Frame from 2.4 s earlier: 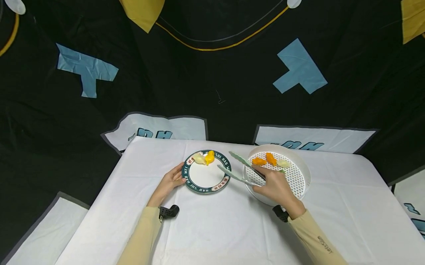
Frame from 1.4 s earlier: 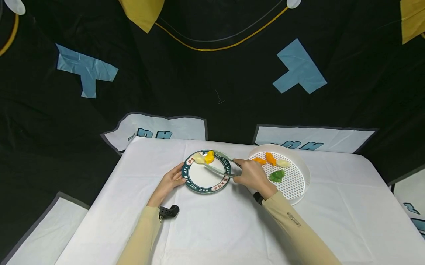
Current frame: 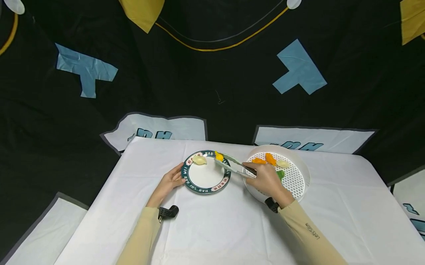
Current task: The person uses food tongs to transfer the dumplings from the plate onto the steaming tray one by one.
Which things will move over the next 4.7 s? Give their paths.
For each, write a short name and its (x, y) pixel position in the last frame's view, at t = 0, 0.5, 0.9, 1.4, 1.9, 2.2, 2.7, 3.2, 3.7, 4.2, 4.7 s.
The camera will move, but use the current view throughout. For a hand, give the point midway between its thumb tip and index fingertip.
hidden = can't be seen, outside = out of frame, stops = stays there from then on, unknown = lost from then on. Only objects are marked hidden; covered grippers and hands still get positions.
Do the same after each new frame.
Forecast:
green-tipped food tongs: (238, 167) (260, 169) (274, 176) (277, 179) (275, 180) (270, 176) (254, 172) (230, 170) (215, 168) stops
yellow dumpling: (219, 156) (243, 156) (256, 162) (259, 167) (259, 176) stops
right hand: (241, 170) (264, 175) (278, 181) (281, 184) (278, 184) (275, 180) (257, 178) (235, 175) (220, 173) (216, 171) (216, 171)

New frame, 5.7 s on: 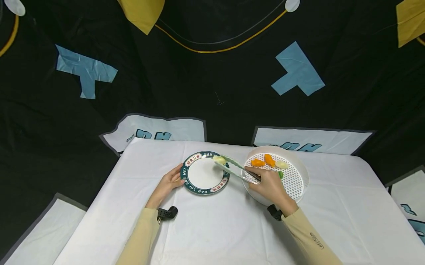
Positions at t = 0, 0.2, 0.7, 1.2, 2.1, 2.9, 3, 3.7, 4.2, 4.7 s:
green-tipped food tongs: (238, 170) (248, 171) (272, 178) (298, 185) (301, 184) (259, 178) (254, 177) (225, 181) (222, 183) (221, 185)
pale cream dumpling: (219, 160) (230, 160) (253, 163) (279, 168) (289, 173) stops
right hand: (243, 175) (253, 177) (277, 184) (302, 191) (304, 191) (263, 184) (258, 183) (229, 186) (227, 188) (226, 189)

